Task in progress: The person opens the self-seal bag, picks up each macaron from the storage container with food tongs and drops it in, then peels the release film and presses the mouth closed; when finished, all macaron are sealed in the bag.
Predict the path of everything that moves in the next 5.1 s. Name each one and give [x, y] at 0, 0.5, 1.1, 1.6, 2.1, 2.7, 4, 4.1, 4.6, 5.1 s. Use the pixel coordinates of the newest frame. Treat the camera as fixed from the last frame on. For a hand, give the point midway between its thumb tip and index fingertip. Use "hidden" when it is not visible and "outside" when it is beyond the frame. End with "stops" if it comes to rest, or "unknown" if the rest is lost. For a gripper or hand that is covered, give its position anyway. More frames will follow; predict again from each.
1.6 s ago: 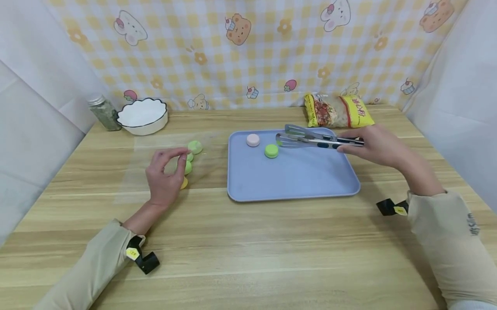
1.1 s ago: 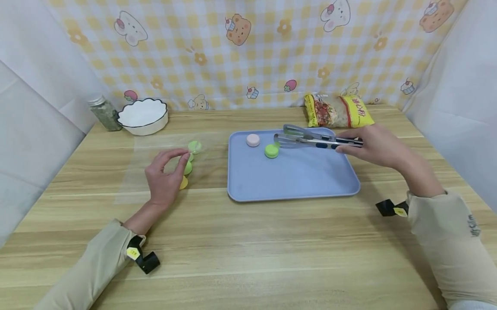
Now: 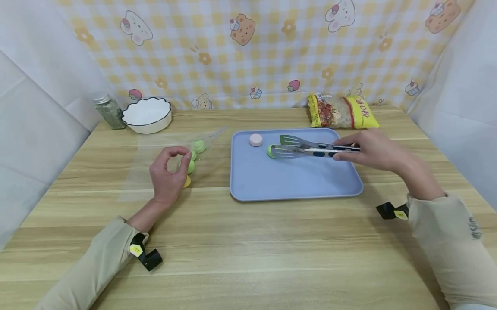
metal food tongs: [315, 148] [314, 149] [314, 143] [295, 143] [276, 140] [254, 142] [254, 142] [252, 144] [243, 146] [245, 151]
green macaron: [273, 151] [273, 150] [270, 142] [250, 143] [234, 142] [216, 146] [216, 148] [214, 148] [211, 156] [212, 157]
right hand: [333, 152] [332, 153] [331, 149] [311, 146] [291, 143] [267, 144] [266, 144] [265, 145] [256, 146] [256, 153]

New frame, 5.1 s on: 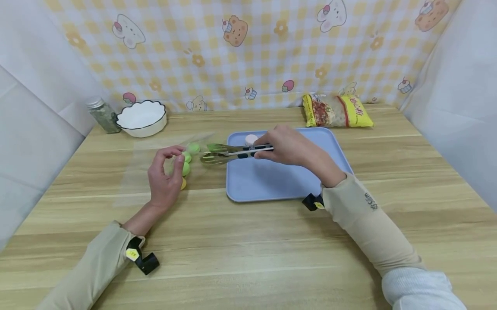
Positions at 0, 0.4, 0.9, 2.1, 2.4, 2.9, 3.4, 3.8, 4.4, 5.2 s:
metal food tongs: [239, 152] [238, 152] [232, 157] [232, 157] [230, 162] [229, 165] [246, 154] [274, 133] [290, 130] [293, 132]
green macaron: [207, 158] [206, 158] [196, 162] [196, 164] [192, 172] [193, 176] stops
right hand: [250, 153] [250, 153] [246, 160] [246, 158] [245, 164] [243, 165] [258, 155] [292, 133] [306, 130] [307, 135]

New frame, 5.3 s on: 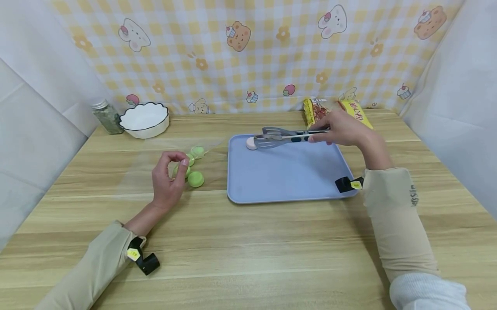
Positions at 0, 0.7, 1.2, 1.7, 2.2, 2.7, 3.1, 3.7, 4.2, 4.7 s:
metal food tongs: [294, 136] [288, 139] [288, 138] [288, 132] [278, 141] [263, 148] [255, 148] [243, 153] [237, 157] [236, 157]
pink macaron: [252, 143] [252, 143] [252, 141] [250, 134] [235, 148] [222, 157] [216, 155] [205, 160] [202, 162] [199, 163]
right hand: [307, 138] [303, 140] [303, 139] [305, 134] [293, 142] [279, 148] [268, 148] [255, 153] [250, 156] [248, 159]

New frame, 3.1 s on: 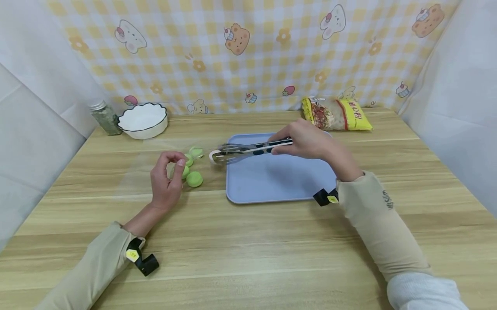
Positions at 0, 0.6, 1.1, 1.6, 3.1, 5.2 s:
metal food tongs: [254, 149] [241, 154] [236, 158] [234, 158] [377, 123] hidden
pink macaron: [215, 157] [204, 162] [201, 164] stops
right hand: [267, 149] [254, 154] [249, 157] [246, 159] [397, 127] unknown

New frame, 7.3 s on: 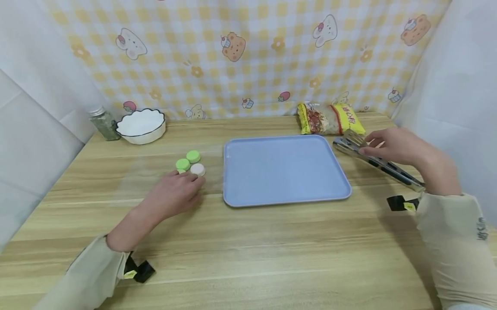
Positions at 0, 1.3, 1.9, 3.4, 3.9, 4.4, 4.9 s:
clear self-seal bag: [169, 174] [158, 184] [158, 181] [160, 138] [166, 135] [176, 136] [177, 143]
green macaron: hidden [166, 190] [165, 189] [173, 175] [175, 180] stops
pink macaron: [197, 170] [183, 179] [182, 179] [194, 171] [198, 172] stops
left hand: [195, 192] [152, 167] [144, 163] [95, 118] [108, 110] [116, 97] [124, 103]
right hand: [360, 146] [213, 174] [209, 174] [193, 114] [207, 113] [217, 115] [221, 121]

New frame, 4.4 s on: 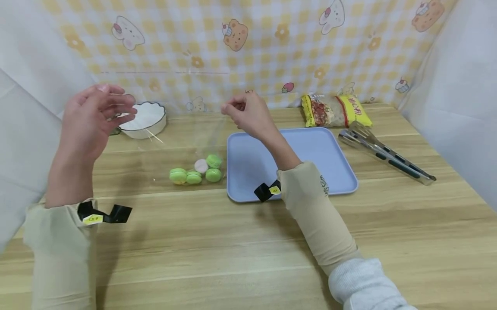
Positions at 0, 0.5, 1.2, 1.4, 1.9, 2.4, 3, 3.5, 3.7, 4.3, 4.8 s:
clear self-seal bag: [177, 131] [178, 138] [185, 149] [185, 149] [186, 158] stops
left hand: [112, 90] [121, 96] [158, 113] [174, 120] [186, 128] [190, 132] [192, 128] [191, 127] [193, 126] [192, 126] [194, 130]
right hand: [219, 108] [223, 115] [233, 132] [218, 115] [191, 126] [190, 129] [196, 125] [193, 126] [194, 124] [192, 126] [198, 130]

